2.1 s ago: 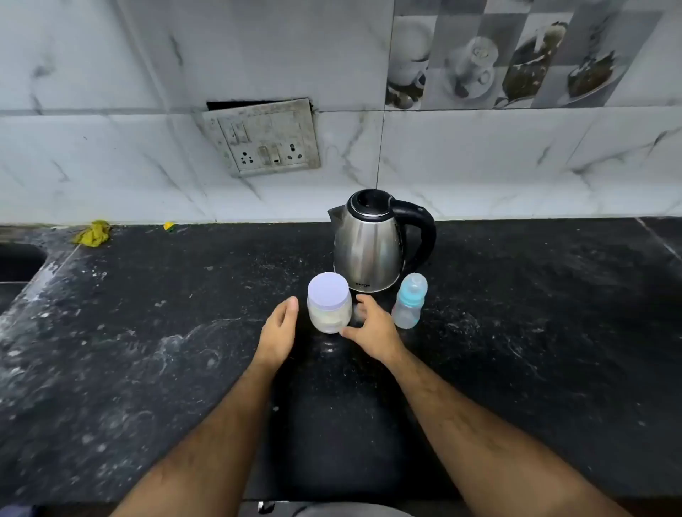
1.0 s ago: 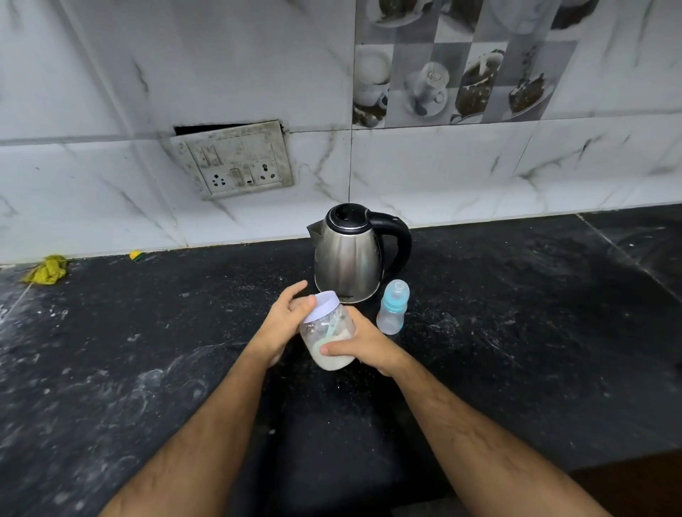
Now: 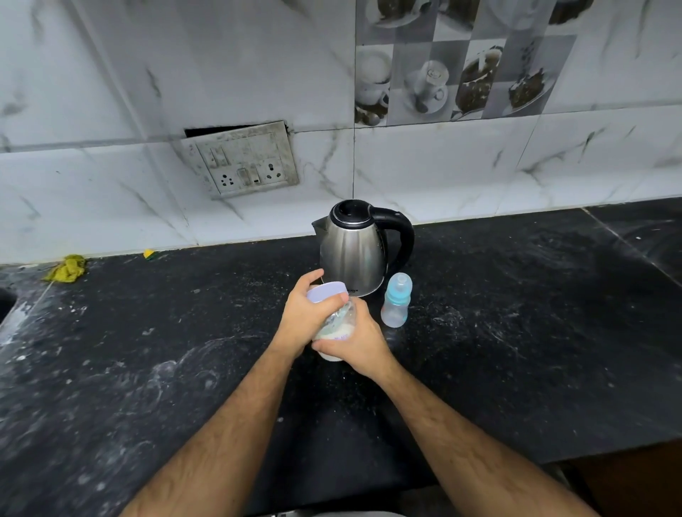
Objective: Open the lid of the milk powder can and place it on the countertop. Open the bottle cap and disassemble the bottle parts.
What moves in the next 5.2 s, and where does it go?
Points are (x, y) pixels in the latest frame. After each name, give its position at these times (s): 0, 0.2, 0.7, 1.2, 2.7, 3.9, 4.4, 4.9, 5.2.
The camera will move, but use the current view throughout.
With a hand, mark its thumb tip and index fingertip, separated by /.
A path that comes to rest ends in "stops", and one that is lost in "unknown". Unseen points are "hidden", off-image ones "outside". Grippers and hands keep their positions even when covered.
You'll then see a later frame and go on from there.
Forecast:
clear milk powder jar: (334, 327) (333, 332) (334, 329) (339, 328) (335, 331) (328, 324) (319, 328) (302, 335) (303, 335)
lavender jar lid: (328, 291) (326, 293) (327, 290) (332, 292) (310, 303) (262, 349) (256, 349) stops
small mint measuring spoon: hidden hidden hidden hidden (328, 339) (333, 314) (324, 321) (306, 327) (307, 329)
left hand: (348, 295)/(325, 271) (344, 297)/(321, 269) (348, 304)/(319, 261) (343, 306)/(319, 266) (322, 284)/(319, 293) (265, 353)/(243, 348) (289, 337)/(294, 323) (281, 348)/(283, 330) (276, 356)/(278, 350)
right hand: (312, 347)/(338, 301) (319, 343)/(336, 305) (324, 342)/(339, 304) (326, 341)/(347, 303) (323, 357)/(341, 315) (323, 350)/(331, 319) (309, 357)/(327, 315) (292, 363)/(308, 322) (309, 363)/(333, 317)

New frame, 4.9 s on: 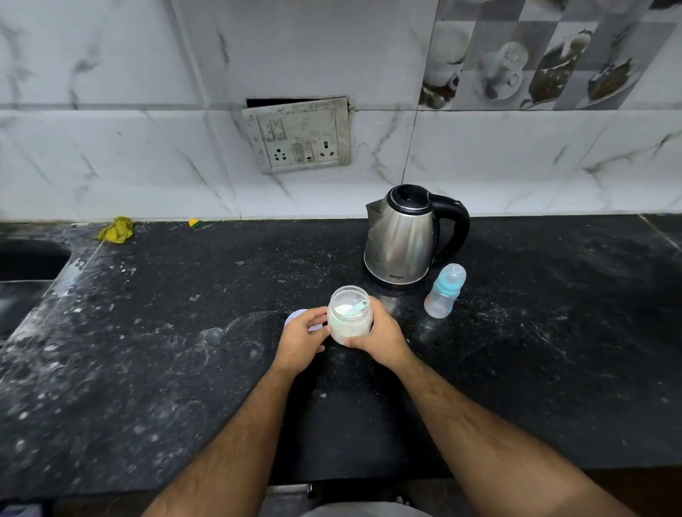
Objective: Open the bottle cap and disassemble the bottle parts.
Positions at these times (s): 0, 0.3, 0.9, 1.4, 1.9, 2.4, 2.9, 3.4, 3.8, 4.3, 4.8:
clear baby bottle body: (439, 303) (439, 303) (439, 303) (441, 304) (451, 317) (464, 324) (481, 333) (506, 327) (501, 328) (480, 320) (472, 309)
clear dome bottle cap: (453, 275) (453, 275) (453, 275) (451, 274) (465, 278) (477, 276) (488, 267) (454, 307) (452, 307) (463, 311) (463, 311)
blue bottle ring with nipple: (448, 287) (448, 287) (448, 287) (448, 287) (460, 292) (474, 297) (492, 304) (519, 298) (511, 298) (486, 284) (476, 267)
left hand: (329, 326)/(332, 309) (324, 334)/(326, 327) (431, 321)/(430, 309) (446, 296)/(429, 272) (472, 297)/(458, 276) (485, 287)/(477, 273) (494, 277)/(484, 259) (461, 323)/(453, 300) (460, 322)/(437, 287) (487, 291)/(493, 281) (495, 275)/(502, 277)
right hand: (341, 342)/(356, 303) (355, 344)/(379, 301) (464, 328)/(469, 325) (444, 317)/(457, 286) (448, 314)/(461, 307) (463, 319)/(464, 299) (475, 328)/(487, 310) (499, 320)/(517, 303) (496, 321)/(510, 301) (479, 314)/(472, 305) (472, 306)/(459, 300)

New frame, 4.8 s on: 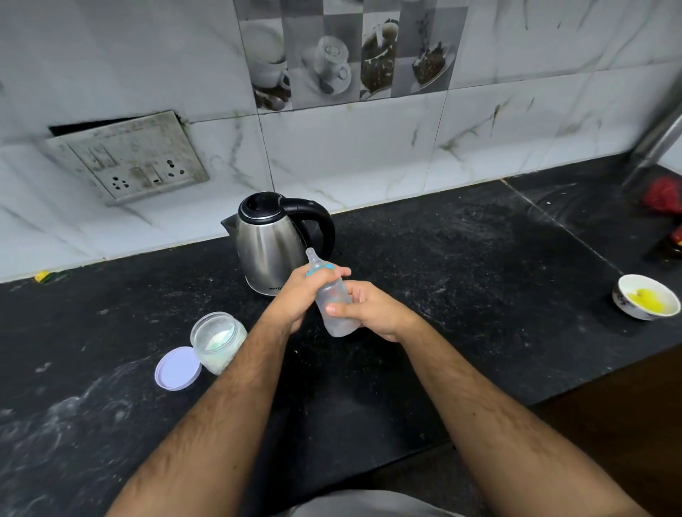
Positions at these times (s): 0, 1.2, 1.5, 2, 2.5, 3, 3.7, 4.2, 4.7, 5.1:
clear baby bottle body: (337, 308) (350, 299) (348, 296) (354, 297) (350, 303) (355, 300) (367, 307) (361, 311) (301, 343) (285, 354)
blue bottle ring with nipple: (320, 268) (339, 262) (336, 264) (343, 268) (337, 275) (323, 270) (314, 319) stops
left hand: (341, 272)/(351, 272) (338, 263)/(345, 252) (356, 262)/(345, 258) (338, 270)/(343, 261) (341, 278)/(343, 260) (335, 276)/(326, 274) (326, 334)/(318, 317) (309, 338)/(294, 312) (283, 360)/(289, 341) (270, 376)/(276, 353)
right hand: (324, 308)/(321, 303) (336, 297)/(333, 292) (334, 302)/(345, 285) (342, 300)/(349, 281) (336, 310)/(343, 288) (347, 319)/(358, 296) (358, 320)/(366, 300) (354, 325)/(359, 303) (299, 363)/(299, 334) (282, 374)/(281, 341)

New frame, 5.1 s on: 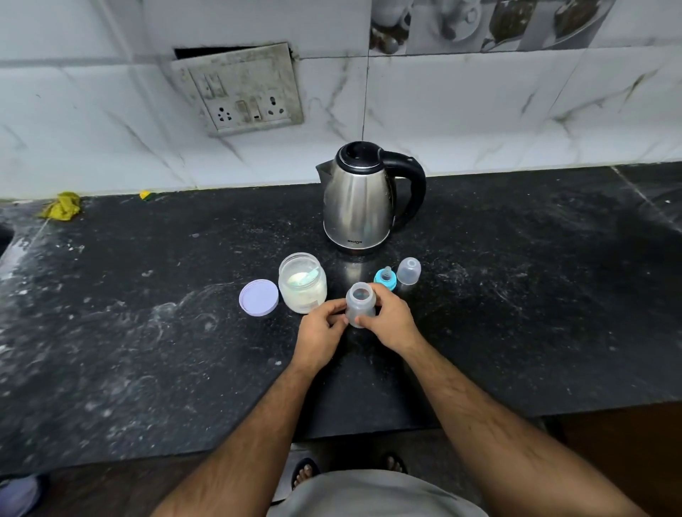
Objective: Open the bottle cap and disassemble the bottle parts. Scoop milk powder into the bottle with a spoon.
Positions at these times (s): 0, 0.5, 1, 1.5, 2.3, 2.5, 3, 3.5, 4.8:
small mint measuring spoon: (308, 278) (308, 278) (308, 278) hidden hidden hidden hidden hidden (319, 266)
left hand: (344, 322)/(353, 302) (314, 315)/(313, 314) (318, 307)/(271, 269) (315, 298)/(291, 264) (316, 304)/(290, 266) (318, 307)/(290, 268) (316, 308)/(289, 269) (318, 305)/(291, 265) (319, 303)/(293, 262)
right hand: (357, 322)/(359, 292) (390, 301)/(381, 283) (311, 259)/(310, 266) (301, 255)/(303, 258) (302, 271)/(304, 270) (300, 270)/(300, 272) (299, 272)/(300, 273) (308, 277)/(307, 282) (341, 268)/(338, 270)

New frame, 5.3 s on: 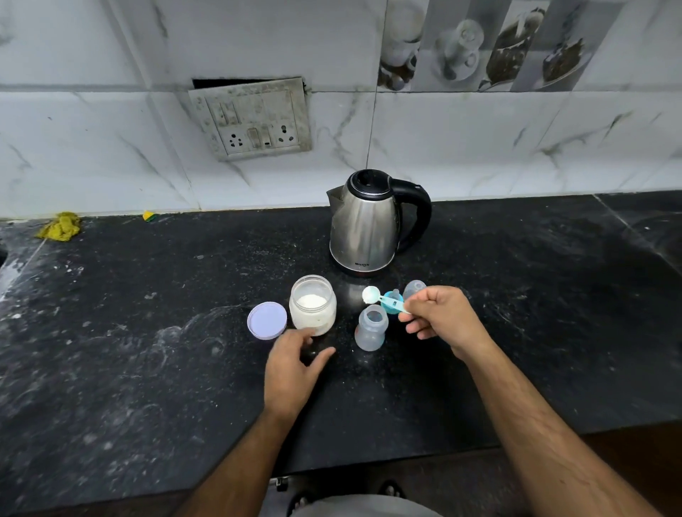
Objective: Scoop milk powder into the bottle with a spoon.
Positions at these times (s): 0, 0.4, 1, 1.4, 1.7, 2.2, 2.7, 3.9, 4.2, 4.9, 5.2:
clear milk powder jar: (312, 306) (312, 306) (312, 306) (312, 306) (312, 306) (312, 306) (312, 306) (312, 306) (308, 311) (309, 304) (296, 299)
small mint measuring spoon: (384, 300) (391, 313) (391, 312) (390, 313) (389, 313) (387, 316) (387, 316) (311, 297) (309, 302) (305, 313) (290, 309)
left hand: (332, 351)/(314, 331) (379, 346)/(350, 307) (383, 339)/(372, 310) (385, 337)/(374, 309) (383, 337)/(372, 308) (383, 337)/(370, 308) (381, 338)/(370, 308) (313, 328)/(282, 295) (321, 327)/(302, 293) (311, 324)/(294, 296) (295, 318)/(280, 290)
right hand: (407, 305)/(404, 308) (417, 316)/(415, 322) (417, 315)/(414, 320) (410, 317)/(412, 321) (409, 323)/(412, 327) (409, 333)/(411, 333) (407, 332)/(409, 333) (330, 279)/(324, 290) (318, 291)/(312, 292) (336, 286)/(325, 288) (324, 288)/(314, 291)

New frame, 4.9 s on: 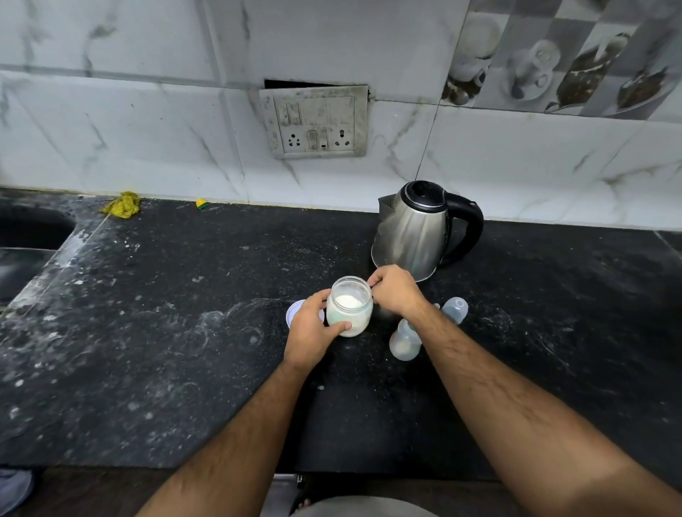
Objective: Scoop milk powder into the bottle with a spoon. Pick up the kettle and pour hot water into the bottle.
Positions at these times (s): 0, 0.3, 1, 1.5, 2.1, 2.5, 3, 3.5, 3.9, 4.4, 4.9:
clear milk powder jar: (350, 307) (337, 300) stops
clear baby bottle body: (405, 341) (405, 341) (405, 341) (413, 335) (416, 327) (416, 327) (416, 326) (416, 330) (412, 332) (397, 339) (396, 348)
small mint measuring spoon: (343, 316) (330, 310) (333, 305) stops
steel electric kettle: (413, 232) (413, 232) (413, 232) (413, 232) (414, 235) (418, 236) (434, 226) (503, 231) (516, 297) (516, 366) (496, 378)
left hand: (351, 327)/(336, 297) (336, 319)/(324, 290) (385, 354)/(372, 331) (427, 356)/(407, 318) (424, 345)/(415, 318) (422, 345)/(414, 319) (423, 345)/(417, 319) (421, 347)/(413, 322) (420, 349)/(412, 324) (407, 357)/(393, 331) (402, 365)/(396, 337)
right hand: (379, 293)/(368, 293) (366, 293)/(357, 295) (424, 271)/(417, 270) (473, 253)/(483, 238) (457, 234)/(459, 221) (455, 240)/(461, 236) (471, 230)/(477, 227) (549, 241)/(564, 243) (572, 316)/(592, 319) (583, 390)/(589, 390) (555, 386)/(571, 386)

